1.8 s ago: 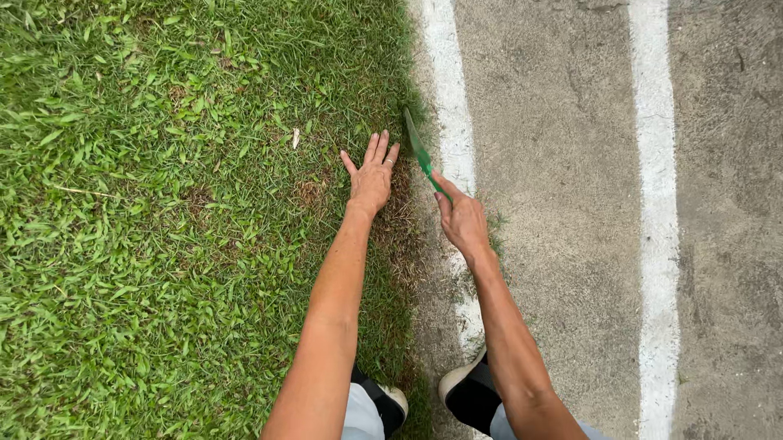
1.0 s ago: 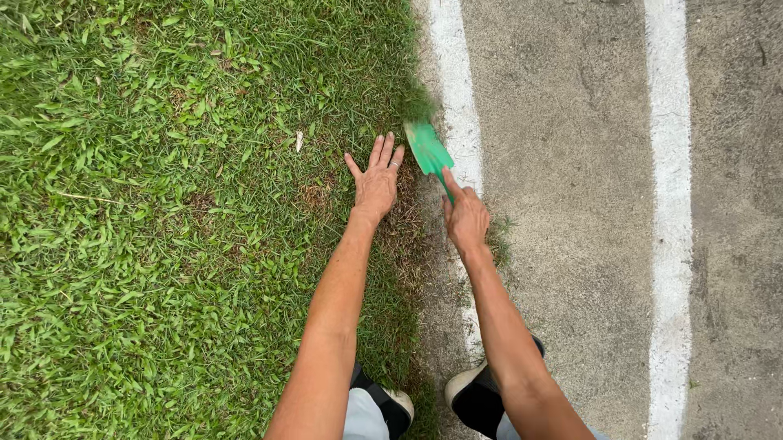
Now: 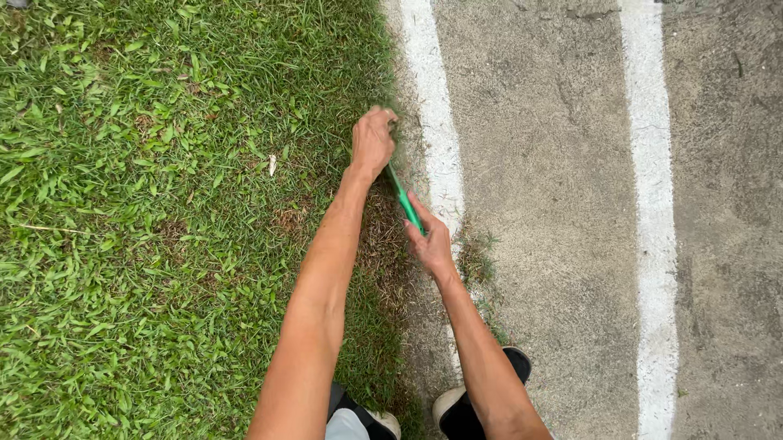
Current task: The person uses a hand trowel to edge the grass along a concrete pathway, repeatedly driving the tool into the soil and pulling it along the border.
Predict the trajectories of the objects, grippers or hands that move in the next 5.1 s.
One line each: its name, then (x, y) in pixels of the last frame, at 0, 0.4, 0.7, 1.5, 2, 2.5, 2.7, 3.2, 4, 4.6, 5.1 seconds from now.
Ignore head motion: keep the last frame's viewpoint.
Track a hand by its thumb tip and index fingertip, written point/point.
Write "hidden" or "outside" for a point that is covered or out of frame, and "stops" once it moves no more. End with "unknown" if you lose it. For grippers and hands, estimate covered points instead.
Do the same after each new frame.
green hand trowel: (404, 199) (426, 142) (405, 159) (429, 130) (406, 165) (407, 172) (410, 196) (419, 192) (409, 184) (446, 153) (420, 167)
left hand: (383, 131)/(396, 123) (374, 146)/(371, 105) (372, 167)/(370, 125) (361, 169)/(373, 133) (361, 172)/(384, 141) (355, 176)/(383, 148) (362, 170)/(384, 146) (361, 172)/(384, 147) (362, 173)/(384, 150) (357, 180)/(382, 152) (367, 176)/(375, 159)
right hand: (406, 217)/(412, 186) (437, 205)/(440, 178) (420, 195)/(421, 166) (434, 190)/(439, 162) (423, 202)/(423, 176) (423, 227)/(423, 200) (425, 234)/(427, 206) (432, 237)/(433, 211) (424, 228)/(424, 202) (452, 196)/(456, 172) (428, 201)/(429, 187)

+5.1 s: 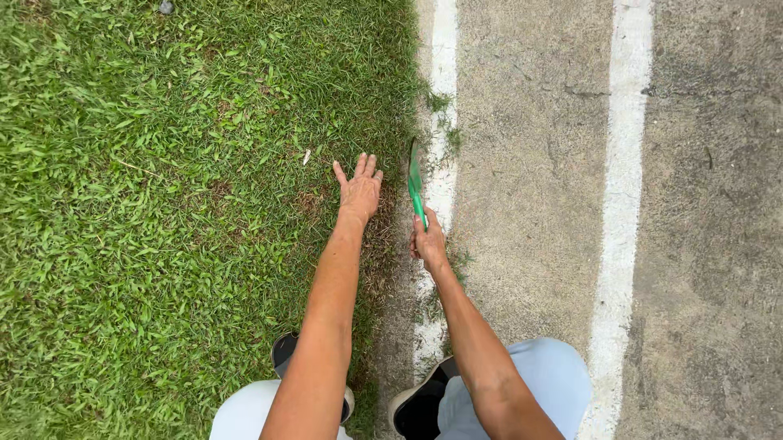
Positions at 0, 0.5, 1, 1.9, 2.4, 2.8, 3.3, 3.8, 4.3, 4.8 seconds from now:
green hand trowel: (415, 187) (424, 184) (412, 172) (436, 135) (409, 150) (415, 132) (409, 136) (432, 103) (410, 114) (423, 88)
left hand: (369, 186)/(379, 174) (380, 185)/(390, 157) (378, 160)/(396, 134) (384, 153)/(396, 129) (376, 151)/(391, 127) (380, 147)/(394, 126) (379, 149)/(392, 133) (370, 131)/(391, 108) (373, 132)/(391, 109) (372, 140)/(391, 116)
right hand: (416, 217)/(420, 206) (427, 216)/(428, 232) (417, 206)/(419, 219) (429, 189)/(427, 198) (414, 185)/(413, 200) (419, 180)/(421, 190) (412, 170)/(414, 182) (426, 167)/(424, 174) (413, 146)/(415, 161) (424, 145)/(424, 157)

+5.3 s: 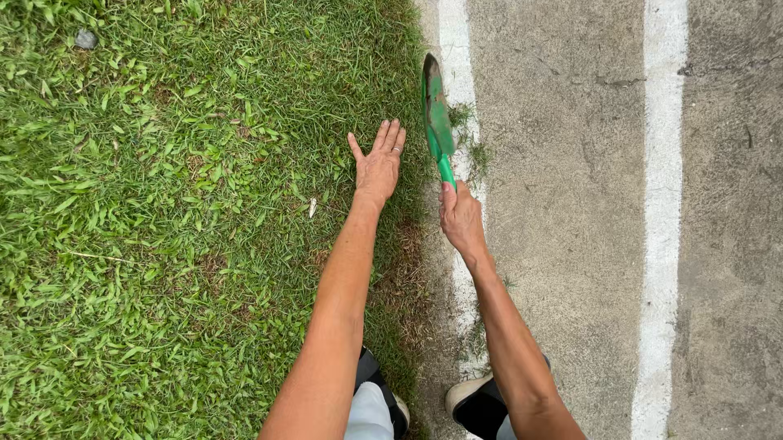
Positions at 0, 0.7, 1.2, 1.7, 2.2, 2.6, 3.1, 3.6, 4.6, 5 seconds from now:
green hand trowel: (438, 125) (442, 117) (424, 143) (451, 101) (423, 123) (432, 128) (423, 157) (447, 123) (442, 131) (425, 166)
right hand: (449, 186)/(443, 197) (449, 182)/(447, 193) (430, 179)/(436, 192) (448, 172)/(446, 180) (432, 161)/(432, 177) (440, 189)/(443, 196) (431, 194)/(438, 204) (443, 186)/(447, 187) (440, 190)/(445, 193) (434, 203)/(437, 209)

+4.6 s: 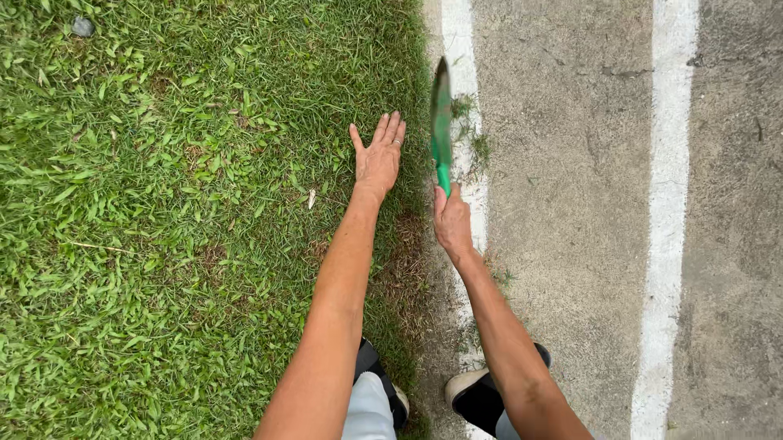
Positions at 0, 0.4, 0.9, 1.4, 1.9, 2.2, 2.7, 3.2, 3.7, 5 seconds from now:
green hand trowel: (442, 130) (424, 165) (433, 158) (435, 176) (437, 135) (432, 135) (420, 133) (438, 208) (470, 132) (445, 131)
right hand: (439, 188)/(444, 191) (433, 201)/(437, 207) (444, 213)/(448, 220) (443, 224)/(446, 231) (446, 193)/(449, 201) (443, 186)/(444, 196) (428, 172)/(437, 180) (451, 256)/(459, 232) (467, 179)/(476, 158) (452, 193)/(458, 165)

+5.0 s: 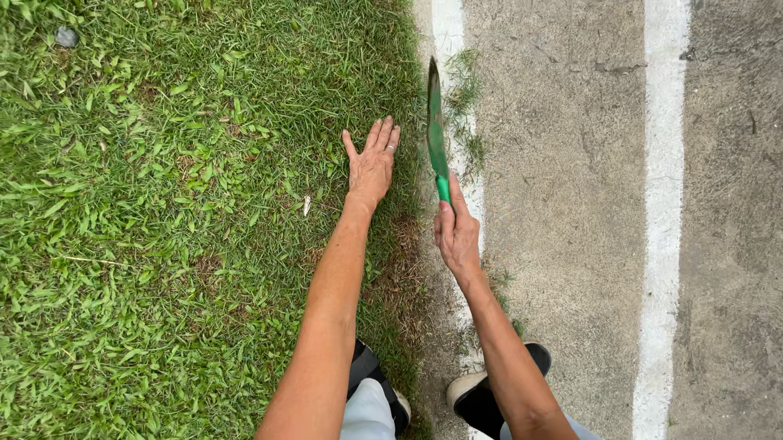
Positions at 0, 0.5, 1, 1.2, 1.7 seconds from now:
green hand trowel: (437, 137) (436, 153) (427, 180) (423, 190) (422, 193)
right hand: (445, 199)/(451, 170) (442, 205)/(442, 183) (436, 222)/(435, 200) (435, 231)/(435, 209) (441, 235)/(447, 213)

